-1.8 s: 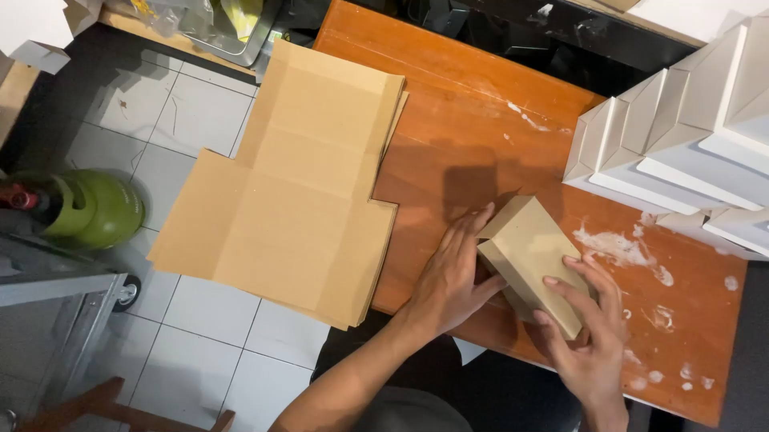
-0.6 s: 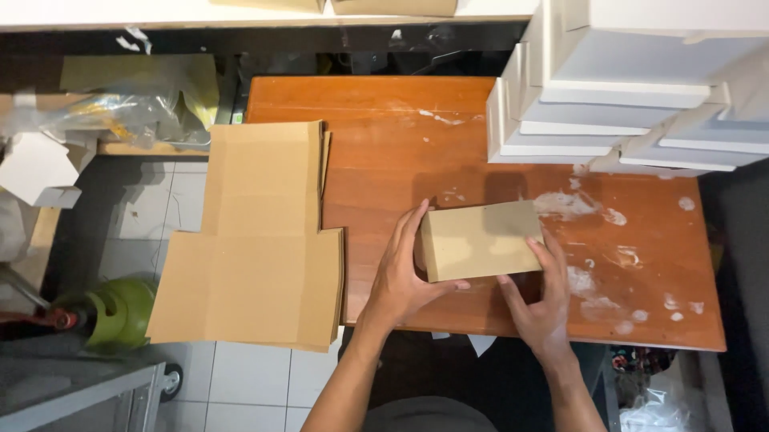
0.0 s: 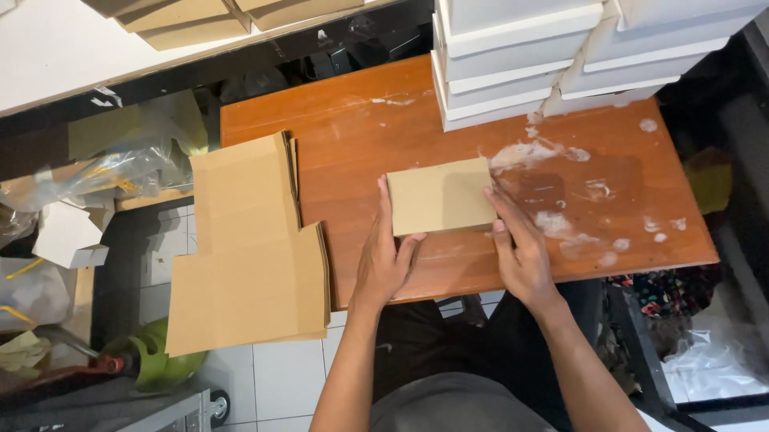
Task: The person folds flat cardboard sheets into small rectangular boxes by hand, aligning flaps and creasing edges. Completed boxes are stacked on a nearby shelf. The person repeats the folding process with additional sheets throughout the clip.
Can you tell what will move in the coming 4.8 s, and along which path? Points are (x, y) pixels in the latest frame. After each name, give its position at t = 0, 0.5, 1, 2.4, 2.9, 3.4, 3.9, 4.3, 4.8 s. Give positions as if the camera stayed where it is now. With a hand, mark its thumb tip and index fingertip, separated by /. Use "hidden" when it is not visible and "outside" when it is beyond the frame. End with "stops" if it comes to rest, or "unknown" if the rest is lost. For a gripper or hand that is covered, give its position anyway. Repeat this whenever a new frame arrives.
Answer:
small brown cardboard box: (441, 197) (436, 190) (430, 190) (444, 190) (427, 193) (420, 199) (410, 205) (399, 205) (402, 197)
left hand: (422, 230)/(380, 179) (406, 225)/(393, 196) (451, 235)/(418, 188) (440, 219)/(426, 180) (423, 226)/(421, 172) (422, 223)/(415, 173) (410, 216)/(405, 158) (411, 210)/(398, 175) (416, 206)/(394, 170)
right hand: (497, 217)/(481, 188) (498, 224)/(479, 193) (477, 242)/(468, 199) (457, 213)/(450, 180) (449, 192)/(436, 184) (442, 179)/(426, 171) (431, 168)/(418, 164) (424, 168)/(412, 165) (433, 191)/(414, 167)

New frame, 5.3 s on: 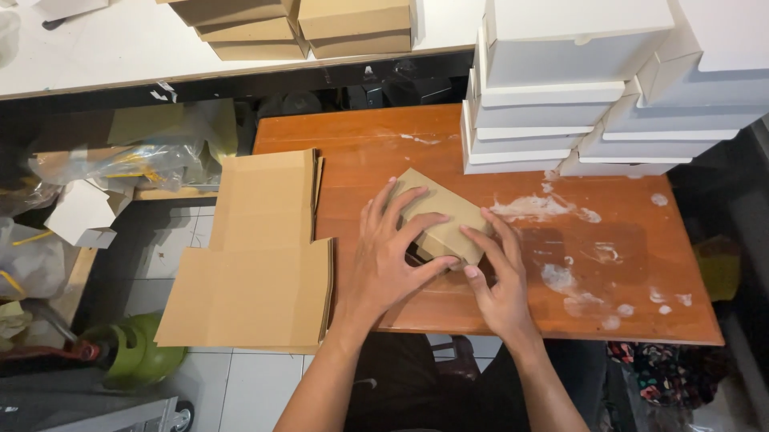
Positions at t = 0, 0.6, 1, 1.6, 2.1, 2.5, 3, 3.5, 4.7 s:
small brown cardboard box: (440, 220) (427, 217) (424, 216) (423, 213) (441, 217) (435, 217) (432, 218) (446, 217) (437, 217)
left hand: (456, 263)/(447, 219) (374, 215)/(384, 190) (389, 242)/(359, 191) (388, 237)/(371, 204) (407, 259)/(396, 229) (409, 273)/(389, 212) (400, 258)/(401, 226) (425, 256)/(418, 217) (419, 253)/(409, 206)
right hand: (467, 260)/(462, 226) (448, 262)/(457, 229) (452, 258)/(457, 228) (451, 255)/(454, 228) (476, 241)/(495, 209) (461, 241)/(489, 208) (467, 244)/(475, 214) (464, 248)/(485, 213) (466, 248)/(484, 211)

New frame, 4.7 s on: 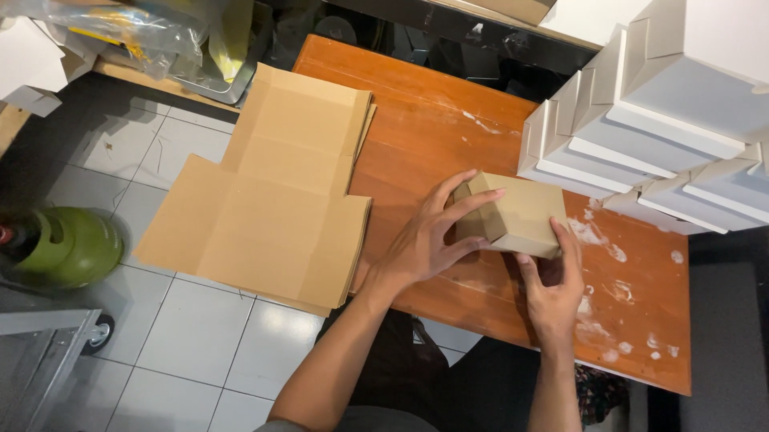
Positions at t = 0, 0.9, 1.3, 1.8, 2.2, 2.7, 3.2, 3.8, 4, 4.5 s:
small brown cardboard box: (513, 214) (503, 215) (502, 215) (506, 214) (510, 206) (525, 204) (525, 202) (529, 206) (524, 206) (537, 231)
left hand: (490, 246)/(498, 195) (459, 250)/(477, 196) (453, 250)/(472, 198) (466, 240)/(467, 186) (451, 222)/(483, 193) (492, 232)/(493, 213) (535, 261)/(524, 200) (536, 257)/(536, 204) (529, 251)/(533, 204) (519, 251)/(507, 198)
right hand: (524, 253)/(557, 222) (503, 251)/(537, 221) (501, 253)/(535, 222) (531, 249)/(538, 225) (546, 251)/(549, 225) (543, 251)/(560, 235) (562, 257)/(555, 246) (558, 263)/(546, 252) (556, 264)/(543, 253) (525, 291)/(595, 235)

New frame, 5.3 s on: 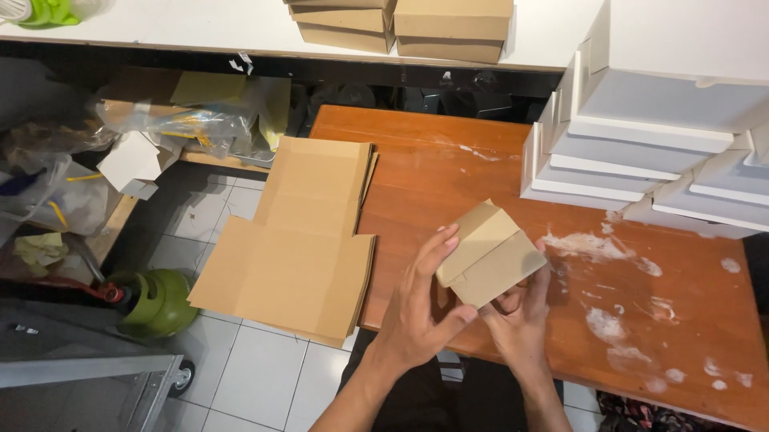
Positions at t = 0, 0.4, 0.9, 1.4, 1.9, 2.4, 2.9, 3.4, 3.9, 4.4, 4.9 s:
small brown cardboard box: (489, 254) (460, 245) outside outside outside outside outside outside outside outside outside
left hand: (474, 313)/(451, 238) (449, 284)/(403, 220) (491, 62)/outside outside (482, 5)/outside (519, 14)/outside (522, 8)/outside outside outside outside outside
right hand: (470, 299)/(539, 244) (454, 295)/(524, 240) (474, 283)/(478, 253) (481, 283)/(467, 275) (476, 287)/(463, 280) (472, 287)/(460, 280) (472, 288)/(459, 280) (471, 286)/(458, 279) (467, 285)/(457, 277) outside outside

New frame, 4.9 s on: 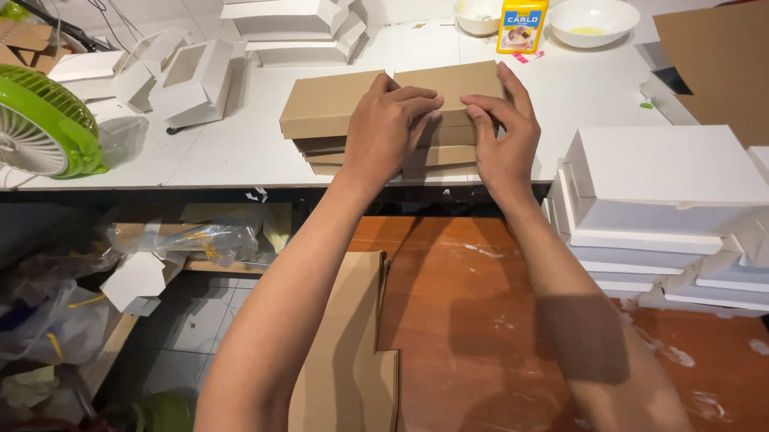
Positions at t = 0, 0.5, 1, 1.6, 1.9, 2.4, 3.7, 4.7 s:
small brown cardboard box: (447, 101) (450, 99) (445, 97) (438, 129) (438, 129) (438, 129) (438, 129) hidden
flat brown die-cut cardboard sheet: (336, 350) (336, 350) (336, 350) (336, 350) (336, 350) (320, 357) (488, 326) (504, 417)
left hand: (439, 112)/(440, 101) (417, 114)/(412, 110) (410, 105)/(406, 106) unknown
right hand: (474, 105)/(464, 96) (473, 102)/(463, 100) (493, 102)/(489, 99) (473, 170)/(485, 139) (411, 366)/(403, 343) (415, 391)/(410, 368) outside outside

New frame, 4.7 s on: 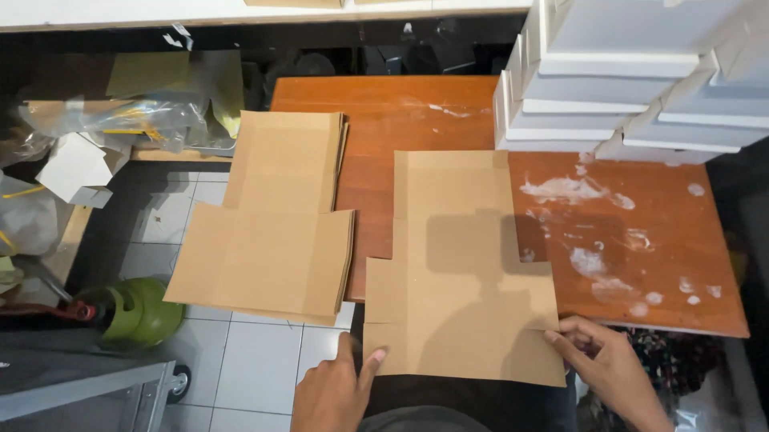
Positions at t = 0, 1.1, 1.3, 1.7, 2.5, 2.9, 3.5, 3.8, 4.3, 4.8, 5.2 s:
left hand: (377, 349)/(351, 365) (448, 328)/(446, 304) (460, 336)/(450, 310) (461, 318)/(454, 297) (411, 262)/(409, 240) (430, 269)/(428, 246) (434, 273)/(426, 245) (410, 226)/(396, 201) (437, 224)/(429, 212) (424, 199)/(428, 204) (415, 182)/(408, 151)
right hand: (550, 332)/(544, 345) (509, 326)/(513, 292) (489, 335)/(496, 299) (508, 315)/(500, 298) (508, 281)/(521, 255) (492, 287)/(494, 254) (492, 292)/(494, 258) (514, 252)/(530, 212) (497, 228)/(495, 210) (505, 210)/(494, 208) (499, 202)/(502, 179)

